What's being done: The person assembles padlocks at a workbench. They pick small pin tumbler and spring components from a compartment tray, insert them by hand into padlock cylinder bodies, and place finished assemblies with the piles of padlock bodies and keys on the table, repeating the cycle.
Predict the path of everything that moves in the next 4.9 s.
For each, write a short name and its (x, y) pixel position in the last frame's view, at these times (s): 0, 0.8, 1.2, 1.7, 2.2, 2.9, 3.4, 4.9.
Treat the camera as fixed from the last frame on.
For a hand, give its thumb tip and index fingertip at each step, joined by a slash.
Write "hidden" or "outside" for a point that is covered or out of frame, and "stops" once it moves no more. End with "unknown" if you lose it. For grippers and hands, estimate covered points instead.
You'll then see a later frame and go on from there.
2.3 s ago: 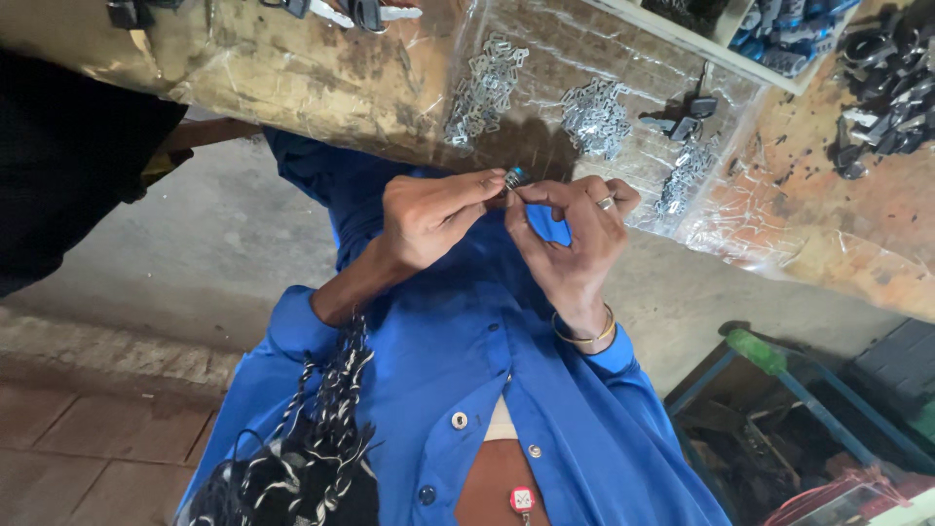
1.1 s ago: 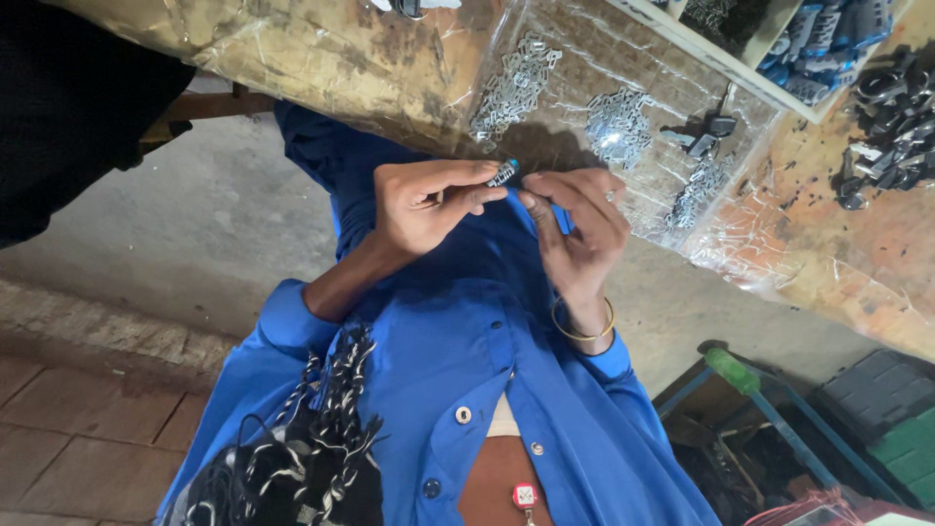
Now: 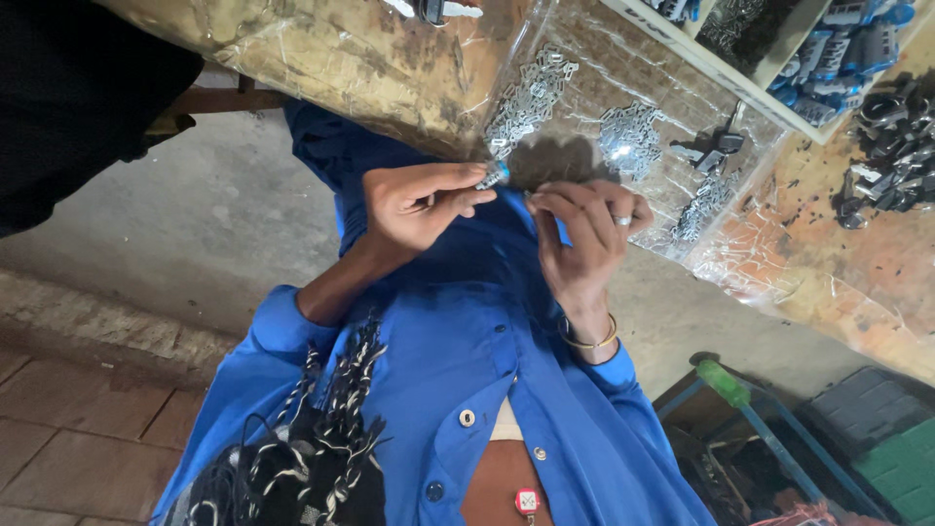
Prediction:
blue-capped lock cylinder: (492, 177) (529, 190) (564, 245) (588, 220) (574, 234) hidden hidden hidden
pair of black-headed keys on a ring: (719, 150) (719, 150) (719, 150) (683, 237) (586, 231) hidden hidden hidden
left hand: (476, 191)/(477, 171) (505, 208)/(514, 195) (556, 249)/(576, 233) (579, 226)/(591, 207) (558, 239)/(571, 223) (567, 262)/(590, 223) (774, 165)/(827, 144) (820, 3)/outside
right hand: (531, 204)/(538, 199) (525, 210)/(552, 186) (592, 246)/(610, 221) (692, 244)/(711, 228) (577, 241)/(594, 225) outside outside (863, 0)/outside

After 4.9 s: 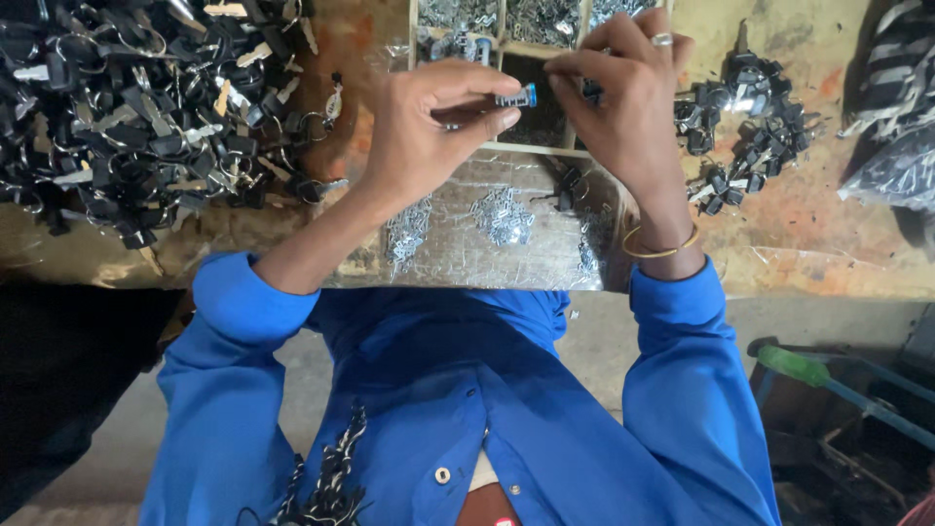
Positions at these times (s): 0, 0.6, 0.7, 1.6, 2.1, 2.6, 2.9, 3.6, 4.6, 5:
blue-capped lock cylinder: (516, 96) (523, 85) (526, 86) (526, 88) (517, 99) (529, 83) (528, 86) (514, 98) (524, 90) (515, 96)
right hand: (562, 85)/(560, 77) (553, 71)/(561, 64) (546, 82)/(548, 72) (553, 83)/(565, 62) (530, 92)/(523, 84) (551, 97)/(552, 87) (561, 93)/(551, 80) (525, 88)/(530, 81) (557, 69)/(566, 67) (531, 91)/(539, 85)

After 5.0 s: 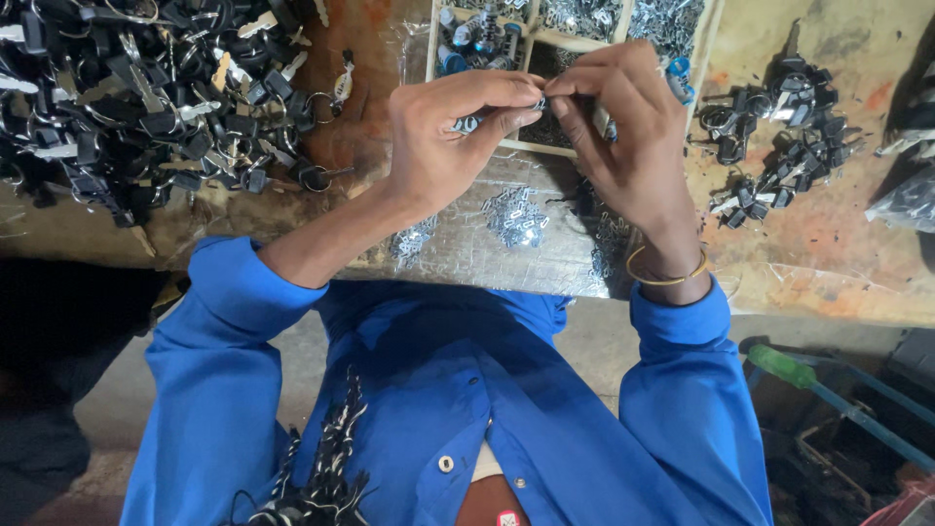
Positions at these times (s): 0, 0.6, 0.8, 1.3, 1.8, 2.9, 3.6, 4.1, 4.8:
blue-capped lock cylinder: (538, 104) (549, 102) (547, 102) (544, 102) (543, 100) (542, 94) (512, 153) (443, 301) (464, 290)
left hand: (532, 112)/(531, 93) (527, 109)/(526, 94) (526, 108)/(528, 93) (522, 107)/(527, 88) (522, 109)/(527, 94) (524, 104)/(527, 94) (493, 165)/(484, 148) (437, 309)/(432, 292) (459, 303)/(452, 288)
right hand: (555, 98)/(565, 93) (576, 92)/(566, 84) (562, 104)/(555, 88) (564, 95)/(573, 85) (570, 111)/(569, 94) (585, 94)/(585, 77) (590, 256)/(610, 244) (542, 313)/(596, 283) (486, 300)/(487, 293)

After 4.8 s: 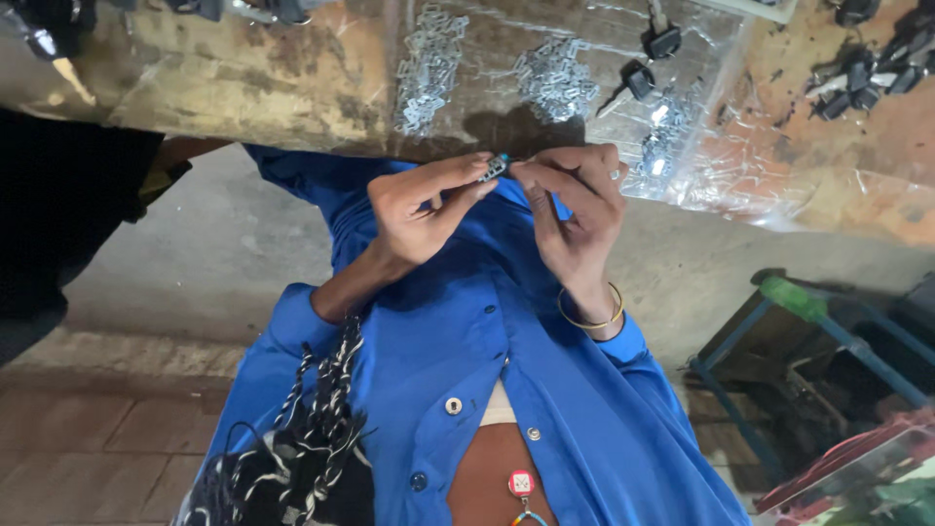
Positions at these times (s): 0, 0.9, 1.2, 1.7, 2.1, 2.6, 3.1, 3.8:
left hand: (485, 184)/(479, 164) (470, 179)/(470, 157) (477, 178)/(472, 158) (466, 174)/(462, 160) (473, 183)/(470, 161) (480, 182)/(478, 168) (478, 192)/(479, 176) (476, 181)/(481, 165)
right hand: (521, 179)/(523, 168) (526, 185)/(528, 181) (507, 179)/(508, 170) (523, 161)/(547, 131) (519, 186)/(528, 184) (502, 181)/(518, 174) (590, 193)/(607, 181) (498, 180)/(515, 174)

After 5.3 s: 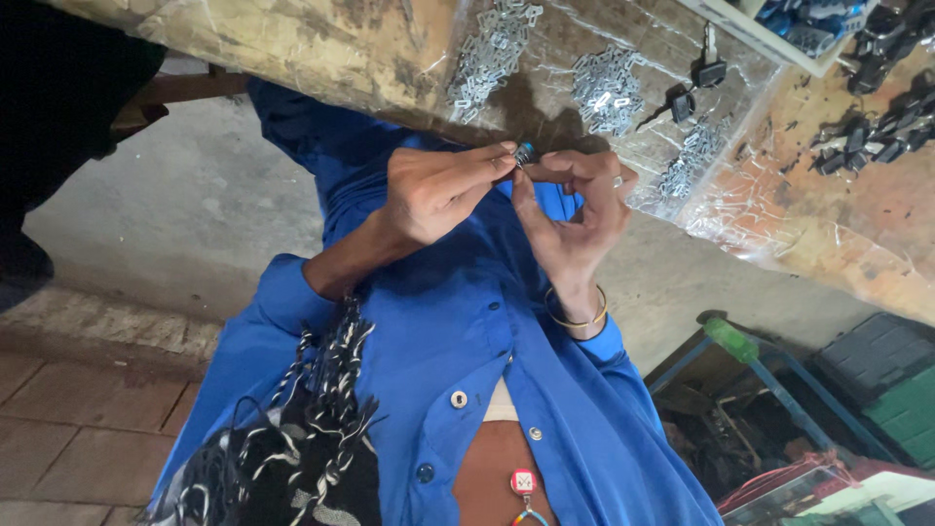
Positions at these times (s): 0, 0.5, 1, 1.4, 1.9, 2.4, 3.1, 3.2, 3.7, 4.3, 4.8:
blue-capped lock cylinder: (522, 153) (433, 128) (507, 148) (521, 162) (547, 181) (531, 147) (534, 172) (532, 162) (528, 185) hidden hidden
pair of black-headed keys on a ring: (695, 89) (695, 89) (695, 89) (695, 89) (735, 72) (768, 150) (572, 187) (583, 184) (562, 203) hidden hidden
left hand: (493, 171)/(504, 156) (419, 146)/(414, 129) (489, 165)/(488, 143) (485, 185)/(505, 174) (540, 190)/(556, 170) (515, 153)/(516, 140) (527, 174)/(480, 165) (522, 163)/(465, 153) (514, 181)/(461, 168) (492, 266)/(488, 235) (579, 159)/(581, 130)
right hand: (522, 179)/(546, 166) (495, 162)/(496, 154) (515, 177)/(523, 170) (514, 187)/(538, 170) (698, 117)/(712, 72) (738, 160)/(777, 148) (553, 198)/(581, 198) (574, 191)/(596, 182) (550, 214)/(548, 207) outside (858, 111)/(884, 98)

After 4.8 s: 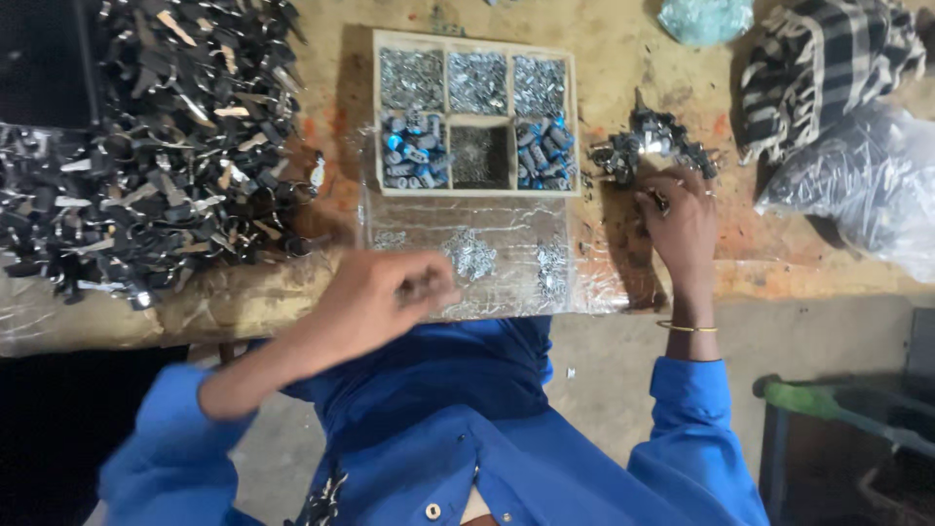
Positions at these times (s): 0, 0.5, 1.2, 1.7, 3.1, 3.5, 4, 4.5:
blue-capped lock cylinder: hidden hidden hidden (482, 144) (450, 135) (452, 131) (451, 139) (451, 140)
small heap of black-headed keys: (657, 153) (652, 170) (630, 163) (623, 158) (611, 146) stops
left hand: (450, 299)/(443, 283) (533, 154)/(535, 127) (532, 135)/(535, 128) (494, 148)/(483, 133) (446, 148)/(442, 120) (449, 147)/(446, 123) (451, 152)/(445, 130) (451, 154)/(444, 135)
right hand: (640, 197)/(647, 185) (677, 165)/(698, 132) (631, 235)/(639, 202) (596, 178)/(599, 161) (485, 132)/(481, 126) (479, 113)/(488, 102) (472, 129)/(466, 124) (464, 129)/(456, 122)

